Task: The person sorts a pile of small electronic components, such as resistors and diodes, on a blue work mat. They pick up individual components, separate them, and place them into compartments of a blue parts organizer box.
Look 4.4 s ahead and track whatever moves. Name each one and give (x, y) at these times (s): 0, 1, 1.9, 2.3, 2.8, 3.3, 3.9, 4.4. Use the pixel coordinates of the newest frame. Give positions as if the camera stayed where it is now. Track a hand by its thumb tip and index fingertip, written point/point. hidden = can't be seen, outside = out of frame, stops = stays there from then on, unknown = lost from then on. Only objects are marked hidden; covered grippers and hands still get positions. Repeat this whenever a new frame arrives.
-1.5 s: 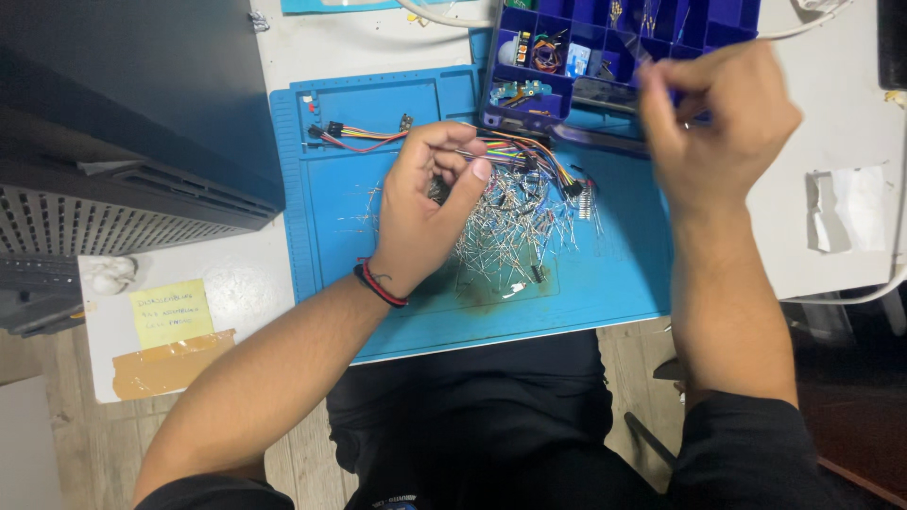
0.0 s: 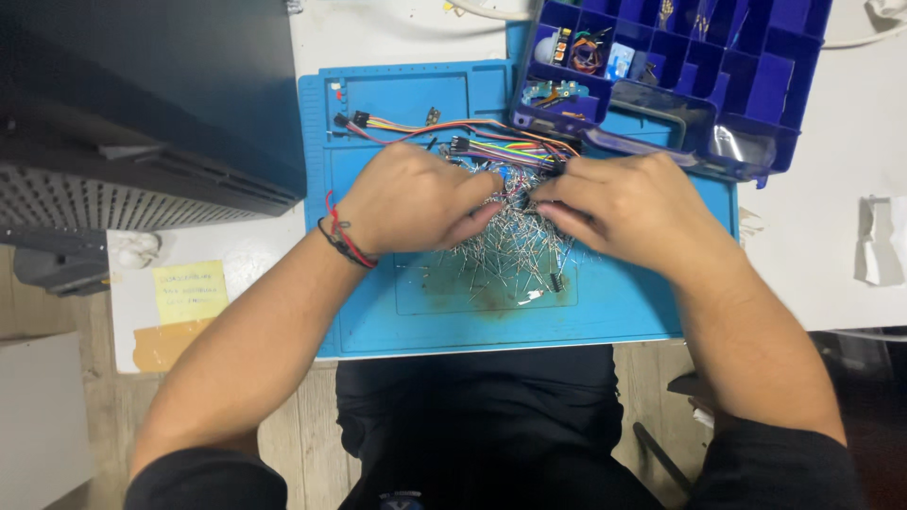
left hand: (494, 203)/(472, 196) (480, 208)/(473, 206) (511, 202)/(512, 201) (517, 217)/(517, 213) (518, 211)/(523, 201) (515, 203)/(522, 201) (516, 205)/(520, 199) (511, 198)/(516, 193)
right hand: (541, 206)/(543, 201) (517, 217)/(528, 215) (520, 198)/(518, 191) (525, 203)/(526, 200) (530, 197)/(531, 197) (524, 205)/(533, 203) (525, 199)/(531, 197) (531, 198)/(541, 196)

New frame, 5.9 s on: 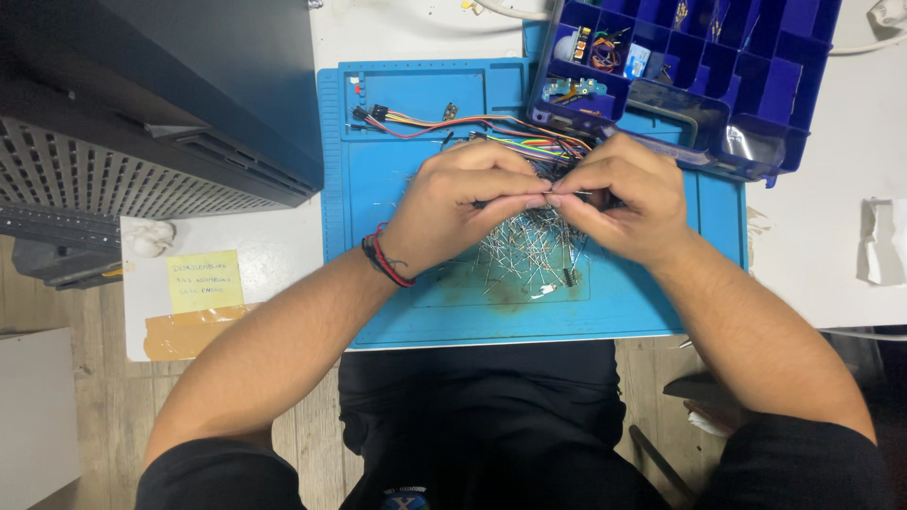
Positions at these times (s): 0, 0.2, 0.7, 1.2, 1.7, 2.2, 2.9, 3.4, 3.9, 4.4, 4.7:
small wire-leaded component: (548, 193) (551, 193) (551, 192) (565, 173) hidden hidden hidden hidden hidden hidden hidden
left hand: (539, 196)/(550, 188) (538, 196)/(550, 191) (540, 195)/(551, 187) (534, 189)/(541, 154) (529, 182)/(535, 154) (520, 174)/(532, 163) (515, 197)/(507, 205) (507, 201)/(495, 206) (514, 194)/(509, 198) (531, 189)/(538, 182) (526, 185)/(529, 179)
right hand: (548, 190)/(556, 189) (551, 185)/(558, 185) (550, 186)/(559, 185) (577, 168)/(583, 164) (783, 5)/(795, 16) (741, 51)/(731, 31) (551, 185)/(542, 188) (537, 190)/(550, 192) (540, 197)/(559, 192) (533, 227)/(545, 192) (533, 215)/(544, 189)

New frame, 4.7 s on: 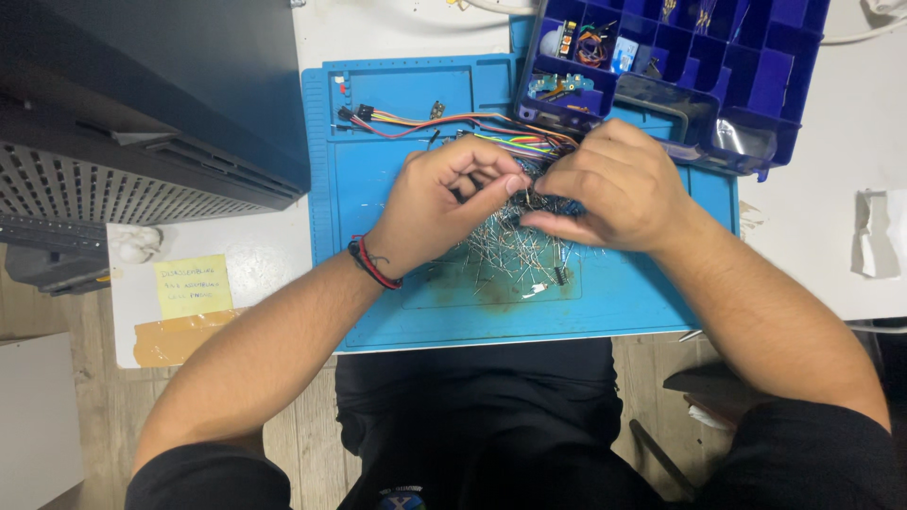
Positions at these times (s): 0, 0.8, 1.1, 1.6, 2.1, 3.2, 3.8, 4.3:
left hand: (512, 182)/(515, 176) (522, 196)/(534, 178) (521, 197)/(525, 194) (524, 200)/(524, 204) (527, 205)/(545, 196) (523, 204)/(544, 197) (516, 193)/(533, 191) (514, 184)/(530, 182)
right hand: (520, 214)/(530, 187) (538, 202)/(541, 199) (536, 204)/(542, 201) (538, 203)/(547, 198) (539, 203)/(546, 196) (541, 202)/(547, 195) (537, 184)/(550, 189) (549, 181)/(554, 183)

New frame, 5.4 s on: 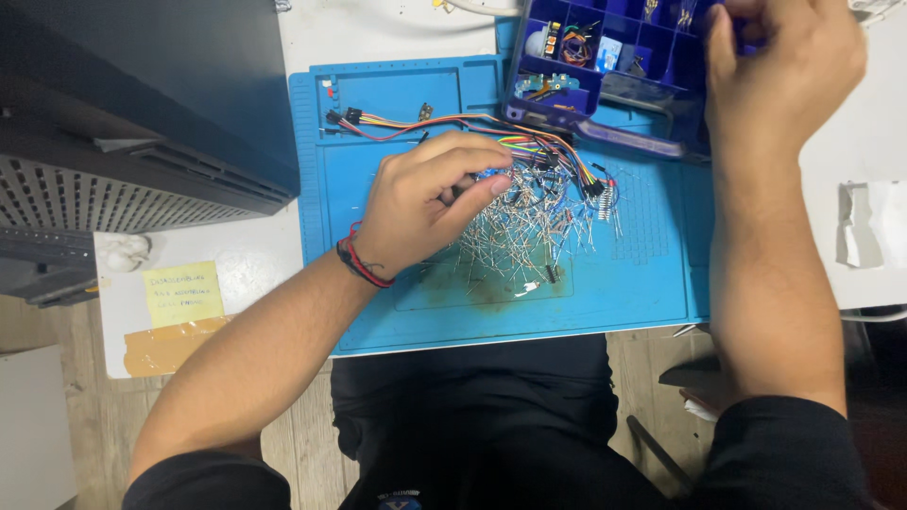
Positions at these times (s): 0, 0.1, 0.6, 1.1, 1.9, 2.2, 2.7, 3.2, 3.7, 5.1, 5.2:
small wire-leaded component: hidden hidden hidden hidden hidden (494, 189) (516, 193) (522, 197) (523, 195) hidden hidden
left hand: (505, 182)/(508, 165) (505, 182)/(508, 166) (501, 191)/(493, 183) (461, 215)/(431, 206) (459, 194)/(445, 205) (482, 186)/(476, 196) (498, 193)/(502, 193) (501, 197)/(518, 195) (500, 197)/(525, 192) (517, 211)/(515, 185) (516, 210)/(515, 186)
right hand: (727, 12)/(743, 16) (717, 10)/(748, 13) (737, 13)/(747, 29) (629, 88)/(621, 91) (624, 104)/(618, 107) (583, 154)/(585, 133) (527, 192)/(531, 180) (523, 198)/(532, 189) (525, 192)/(533, 187) outside/(751, 41) outside/(756, 40)

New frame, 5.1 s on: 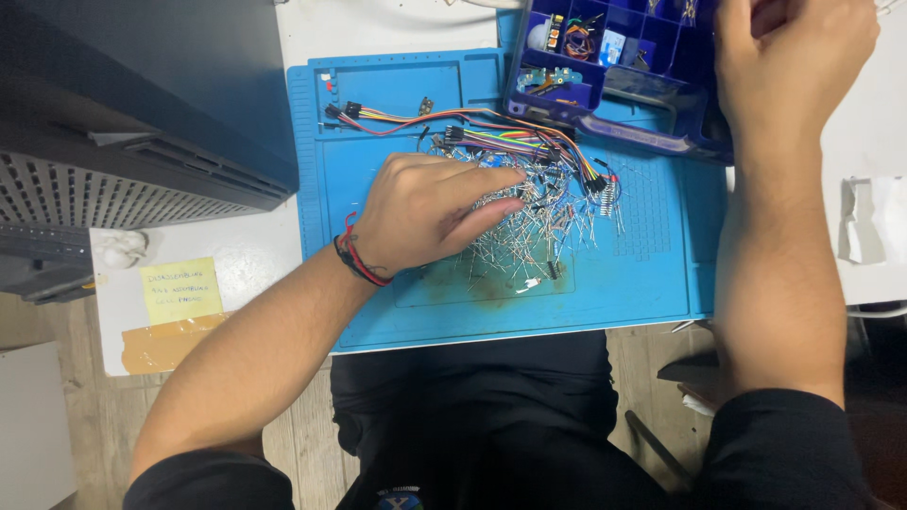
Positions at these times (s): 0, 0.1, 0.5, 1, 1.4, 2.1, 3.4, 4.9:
small wire-leaded component: hidden hidden hidden hidden (509, 195) (526, 191) (527, 192) (522, 177)
left hand: (518, 208)/(516, 182) (518, 208)/(516, 183) (494, 191)/(510, 179) (476, 200)/(454, 213) (504, 194)/(499, 197) (516, 190)/(531, 187) (516, 193)/(528, 189) (507, 180)/(520, 175)
right hand: outside/(755, 35) outside/(760, 34) outside/(764, 41) (617, 97)/(643, 114) (599, 114)/(626, 126) (526, 193)/(528, 180) (521, 194)/(535, 191) (524, 177)/(534, 170)

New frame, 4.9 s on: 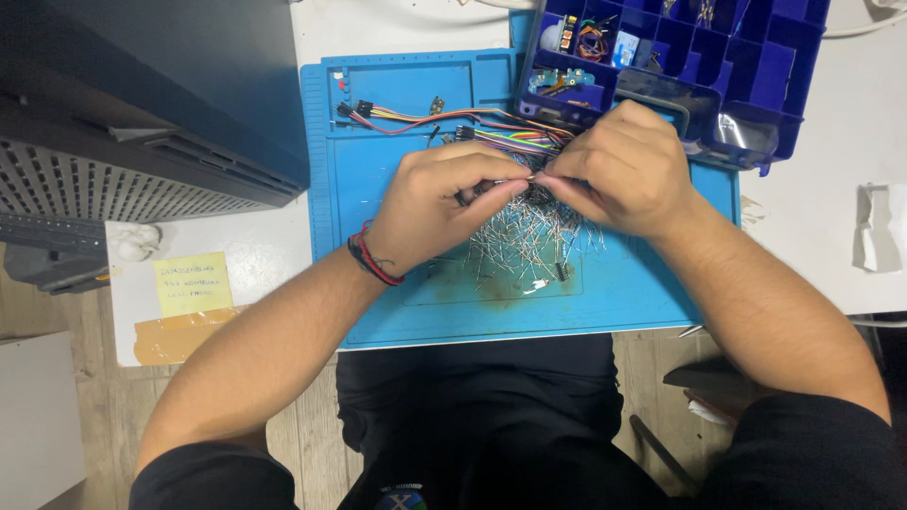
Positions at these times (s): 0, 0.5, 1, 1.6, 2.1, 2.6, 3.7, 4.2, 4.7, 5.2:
small wire-leaded component: (533, 178) (533, 185) (531, 187) (536, 178) (582, 144) hidden hidden hidden hidden hidden
left hand: (517, 181)/(531, 176) (517, 185)/(523, 182) (517, 184)/(518, 186) (513, 176)/(519, 172) (509, 160)/(504, 127) (505, 161)/(509, 148) (425, 144)/(429, 130) (461, 208)/(443, 197) (469, 193)/(455, 195) (478, 203)/(448, 205)
right hand: (535, 179)/(545, 172) (539, 172)/(546, 173) (538, 173)/(546, 179) (545, 179)/(551, 175) (592, 128)/(608, 135) (745, 19)/(757, 22) (604, 132)/(629, 127) (620, 124)/(676, 160) (621, 125)/(672, 161) (615, 132)/(670, 165)

